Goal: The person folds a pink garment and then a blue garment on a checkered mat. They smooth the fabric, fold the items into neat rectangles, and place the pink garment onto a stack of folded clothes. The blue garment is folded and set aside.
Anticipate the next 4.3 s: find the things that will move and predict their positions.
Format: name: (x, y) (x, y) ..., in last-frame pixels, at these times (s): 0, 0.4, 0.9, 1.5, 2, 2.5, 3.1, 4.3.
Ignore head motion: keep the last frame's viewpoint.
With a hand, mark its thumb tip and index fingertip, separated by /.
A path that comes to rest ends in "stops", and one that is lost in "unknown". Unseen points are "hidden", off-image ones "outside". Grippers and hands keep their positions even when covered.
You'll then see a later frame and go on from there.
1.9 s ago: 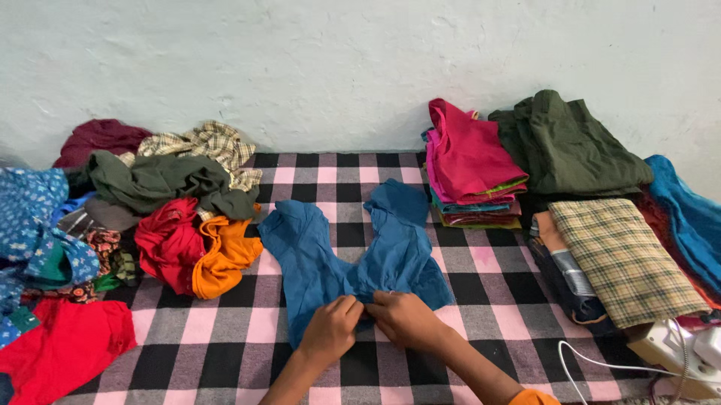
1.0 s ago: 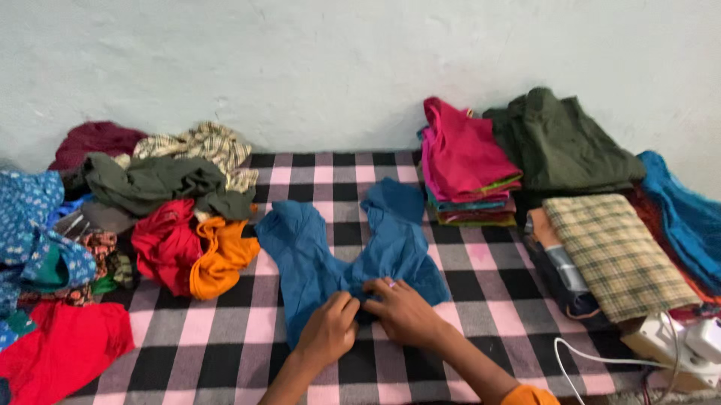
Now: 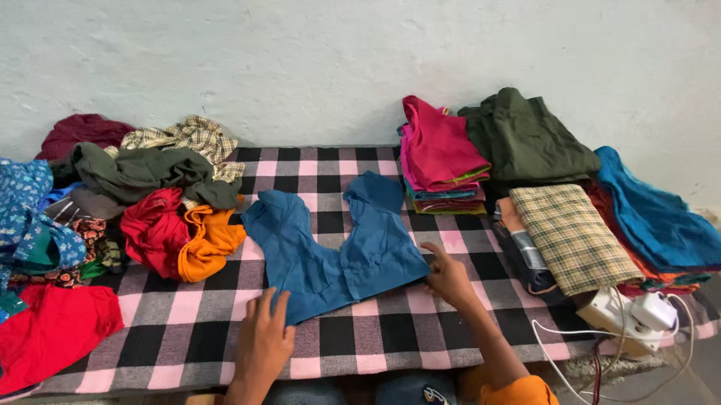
blue blouse: (339, 263) (336, 272) (341, 257) (321, 172) (330, 268) (330, 267) (326, 263) (325, 266)
left hand: (289, 326)/(283, 291) (263, 312)/(260, 300) (186, 204)/(191, 207) (233, 194)/(234, 198) (270, 298)/(275, 299) (314, 281)/(319, 274) (322, 273)/(328, 263) (325, 269)/(323, 255)
right hand: (428, 280)/(424, 247) (422, 281)/(419, 269) (483, 171)/(475, 175) (432, 150)/(416, 168) (419, 263)/(414, 266) (362, 275)/(347, 268) (354, 275)/(343, 269) (348, 275)/(335, 273)

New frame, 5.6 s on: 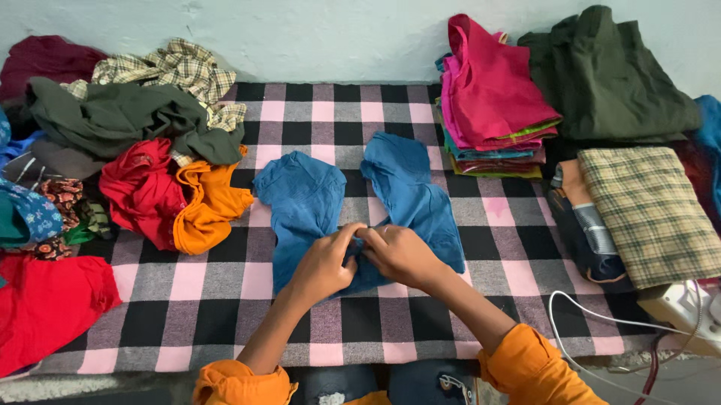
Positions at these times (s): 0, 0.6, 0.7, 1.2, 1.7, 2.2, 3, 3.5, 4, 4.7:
right hand: (366, 252)/(361, 233) (374, 257)/(368, 250) (380, 257)/(369, 252) (371, 255)/(371, 248) (374, 251)/(368, 253) (369, 255)/(368, 250) (374, 252)/(369, 248) (372, 257)/(369, 254) (371, 256)/(369, 253) (362, 250)/(366, 244)

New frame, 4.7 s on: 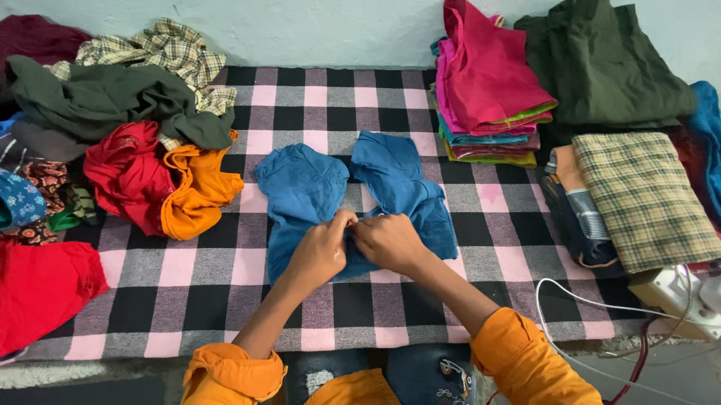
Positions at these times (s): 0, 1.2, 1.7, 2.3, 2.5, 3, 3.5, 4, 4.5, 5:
left hand: (341, 236)/(352, 217) (343, 238)/(341, 235) (335, 235)/(342, 221) (337, 234)/(339, 211) (339, 234)/(342, 210) (331, 226)/(325, 223) (337, 233)/(340, 228) (346, 234)/(343, 219) (342, 234)/(344, 206) (343, 234)/(347, 207)
right hand: (356, 238)/(360, 231) (374, 226)/(366, 223) (373, 229)/(366, 224) (369, 229)/(363, 226) (367, 233)/(361, 227) (368, 231)/(362, 231) (367, 235)/(358, 234) stops

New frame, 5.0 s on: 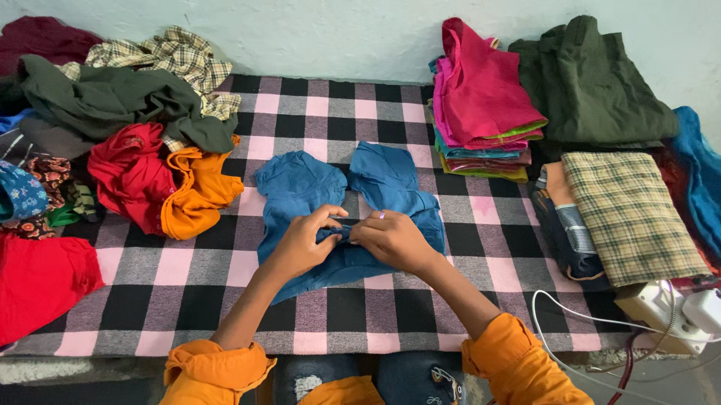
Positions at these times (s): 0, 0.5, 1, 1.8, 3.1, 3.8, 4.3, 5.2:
blue blouse: (347, 234) (347, 233) (346, 229) (352, 231) (349, 227) (350, 224) stops
left hand: (339, 237)/(344, 211) (343, 245)/(351, 217) (336, 241)/(351, 212) (325, 231)/(332, 214) (344, 210)/(348, 193) (357, 205)/(359, 187) (358, 213)/(361, 199) (359, 218)/(361, 203)
right hand: (359, 242)/(355, 239) (356, 244)/(357, 237) (355, 242)/(357, 233) (368, 235)/(368, 225) (381, 217)/(376, 206) (371, 222)/(368, 216) (375, 225)/(374, 221) (371, 218)/(376, 208)

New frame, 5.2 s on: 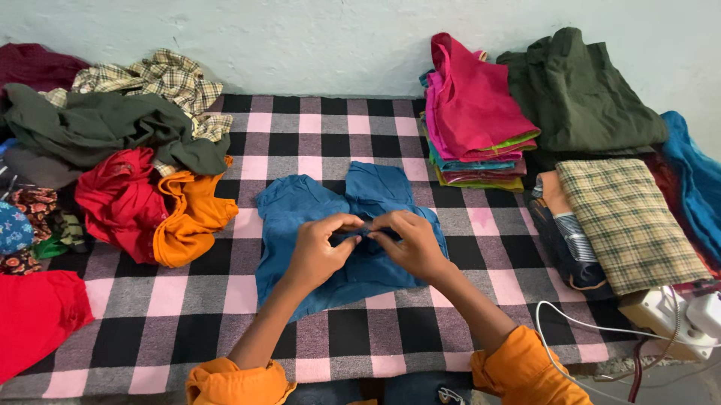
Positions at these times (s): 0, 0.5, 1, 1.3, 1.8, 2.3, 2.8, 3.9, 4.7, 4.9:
left hand: (360, 237)/(361, 222) (360, 237)/(365, 222) (359, 237)/(365, 221) (355, 240)/(362, 218) (347, 235)/(347, 214) (354, 237)/(356, 217) (357, 241)/(362, 223) (350, 233)/(348, 212) (355, 241)/(359, 218) (351, 242)/(360, 220)
right hand: (372, 237)/(376, 227) (368, 240)/(373, 230) (370, 238)/(377, 229) (398, 205)/(409, 200) (377, 239)/(383, 232) (371, 240)/(378, 232) (372, 238)/(377, 232) (371, 239)/(377, 229) (367, 239)/(377, 234) (367, 242)/(374, 236)

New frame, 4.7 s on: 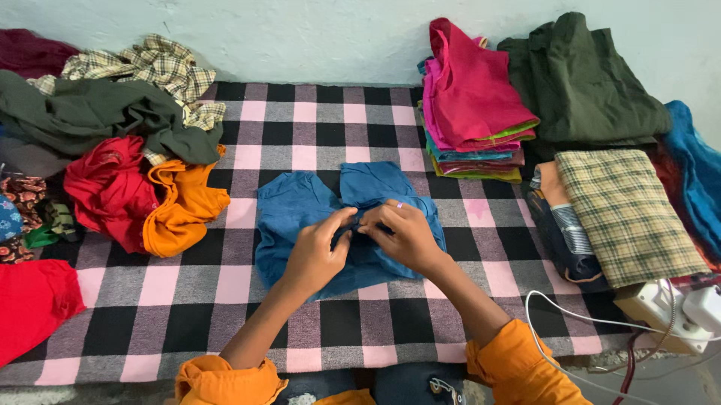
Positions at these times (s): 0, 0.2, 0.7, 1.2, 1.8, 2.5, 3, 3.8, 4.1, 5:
right hand: (362, 232)/(372, 226) (362, 234)/(369, 228) (368, 232)/(375, 224) (362, 240)/(371, 232) (364, 233)/(369, 230) (370, 239)/(361, 233) (373, 230)/(359, 220) (361, 237)/(357, 231) stops

